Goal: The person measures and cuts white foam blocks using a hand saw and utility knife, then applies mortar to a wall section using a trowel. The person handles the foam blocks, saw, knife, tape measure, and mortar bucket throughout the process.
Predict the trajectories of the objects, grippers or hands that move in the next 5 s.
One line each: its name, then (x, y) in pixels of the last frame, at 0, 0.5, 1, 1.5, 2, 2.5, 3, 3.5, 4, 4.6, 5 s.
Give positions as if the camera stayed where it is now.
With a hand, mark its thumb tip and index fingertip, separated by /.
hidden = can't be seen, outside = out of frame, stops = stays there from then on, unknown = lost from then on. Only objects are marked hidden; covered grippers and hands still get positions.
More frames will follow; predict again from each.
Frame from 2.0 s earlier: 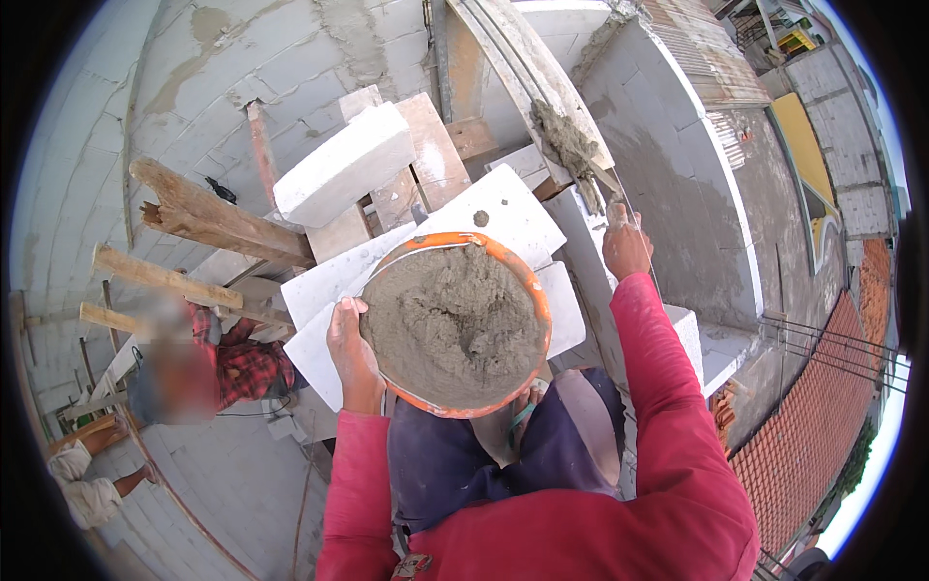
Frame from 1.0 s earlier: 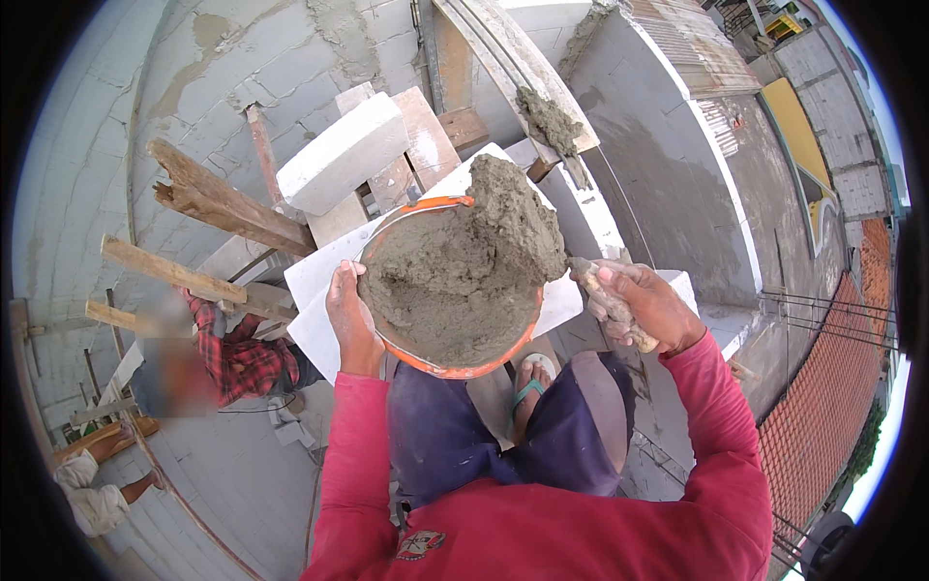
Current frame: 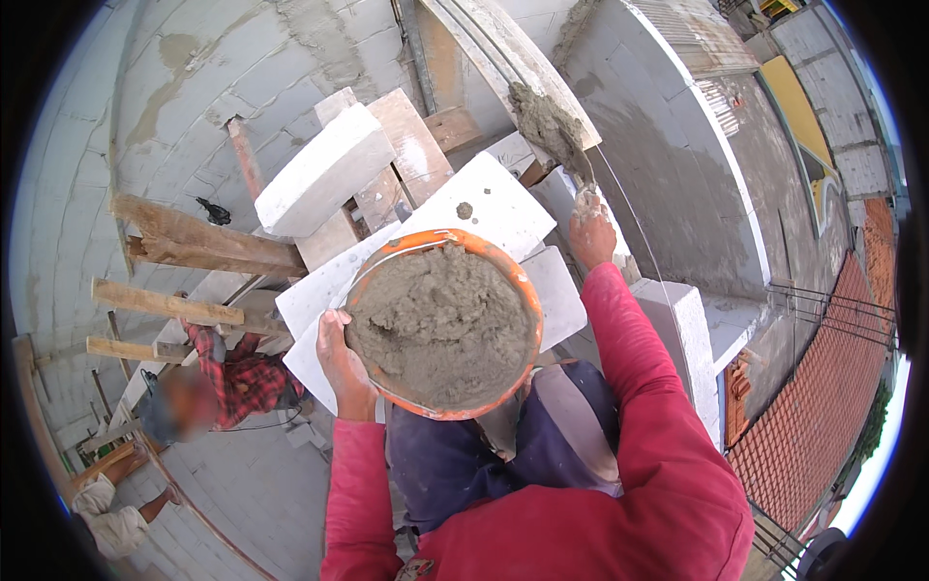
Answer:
orange mortar bucket: (443, 324) (446, 325) (447, 325) (447, 326) (453, 323) (470, 319) (445, 324) (446, 328) (479, 327) (446, 323) (447, 323)
wooden-handled trowel: (578, 164) (560, 126) (565, 149) (571, 167) (583, 298) (538, 366) (537, 133) (559, 103) (565, 286) (532, 365) (519, 116)
left hand: (327, 315)/(345, 328) (331, 314)/(346, 325) (331, 316)/(347, 328) (332, 314)/(350, 328) (342, 302)/(362, 311) (360, 289)/(385, 298) (335, 309)/(352, 322) (332, 317)/(349, 331) (383, 302)/(404, 314) (334, 296)/(356, 308) (337, 306)/(356, 319)
right hand: (574, 216)/(592, 199) (555, 144)/(561, 146) (561, 189)/(571, 164) (568, 210)/(584, 192) (624, 350)/(624, 311) (542, 389)/(547, 363) (555, 147)/(544, 161) (549, 149)/(568, 132) (597, 348)/(599, 305) (561, 380)/(542, 366) (547, 132)/(533, 144)

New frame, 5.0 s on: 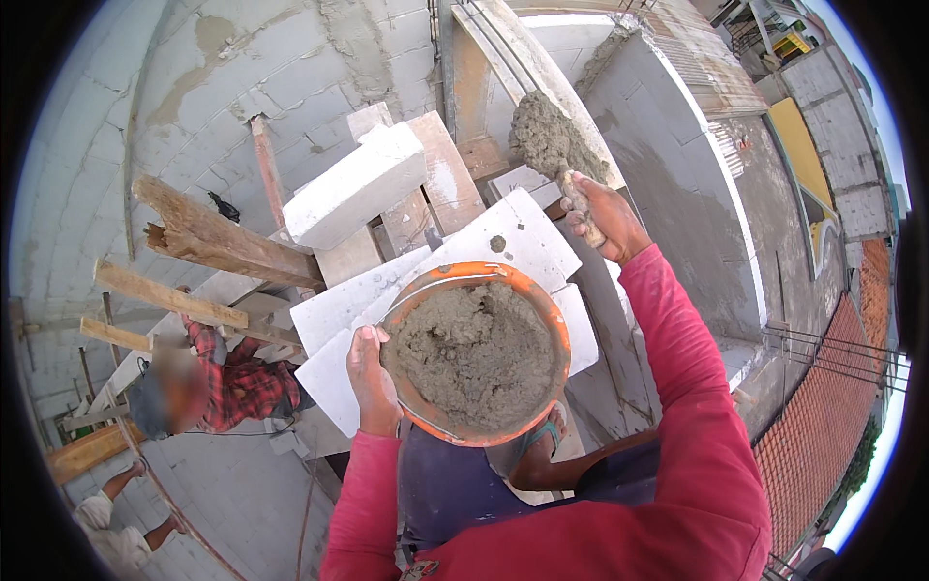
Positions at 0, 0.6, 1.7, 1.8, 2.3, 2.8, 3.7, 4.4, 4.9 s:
orange mortar bucket: (473, 353) (471, 360) (471, 358) (467, 359) (469, 358) (470, 357) (517, 365) (476, 354) (469, 349)
wooden-handled trowel: (553, 157) (552, 102) (553, 117) (539, 122) (544, 114) (560, 158) (566, 354) (530, 407) (546, 147)
left hand: (363, 330)/(380, 344) (361, 345)/(377, 364) (358, 339)/(372, 352) (355, 342)/(368, 355) (358, 341)/(372, 358) (357, 339)/(372, 355) (438, 326)/(453, 338) (372, 307)/(391, 320) (365, 291)/(381, 294)
right hand: (578, 176)/(562, 186) (548, 137)/(561, 138) (555, 153)/(567, 138) (536, 164)/(547, 142) (537, 150)/(552, 136) (556, 193)/(567, 168) (599, 401)/(596, 366) (556, 420)/(533, 414) (570, 166)/(553, 179)

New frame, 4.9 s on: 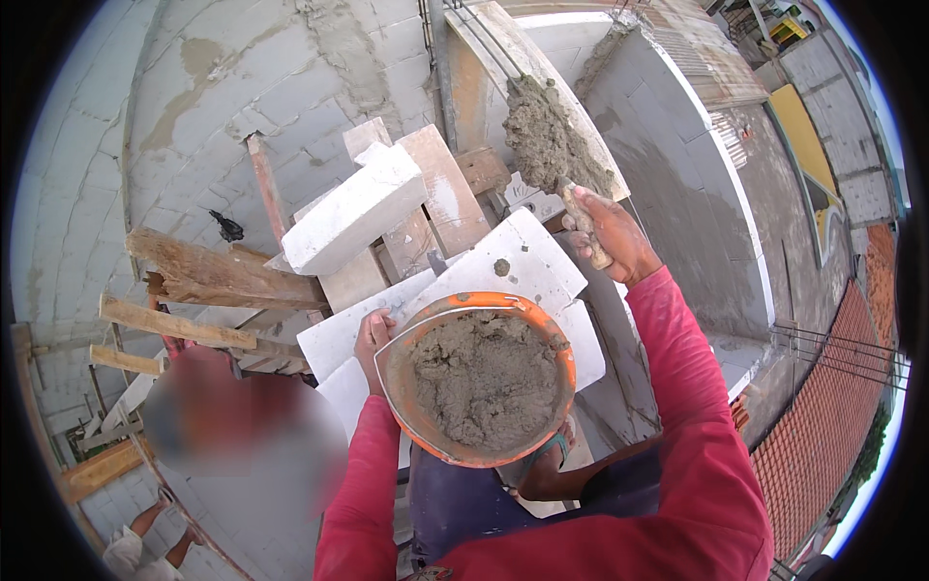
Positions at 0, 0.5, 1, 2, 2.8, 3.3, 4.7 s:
orange mortar bucket: (478, 379) (478, 379) (478, 379) (514, 390) (477, 368) stops
wooden-handled trowel: (555, 168) (529, 59) (536, 88) (540, 425) (543, 339) (516, 100) (539, 108)
left hand: (375, 317)/(391, 318) (410, 321)/(408, 316) (411, 321)/(406, 315) (447, 387)/(446, 353) (390, 298)/(400, 296) (427, 302)/(420, 302) (430, 309)/(423, 305)
right hand: (580, 189)/(562, 202) (527, 82)/(541, 84) (538, 117)/(543, 102) (542, 440)/(546, 423) (608, 365)/(571, 362) (533, 111)/(523, 122) (549, 134)/(555, 110)

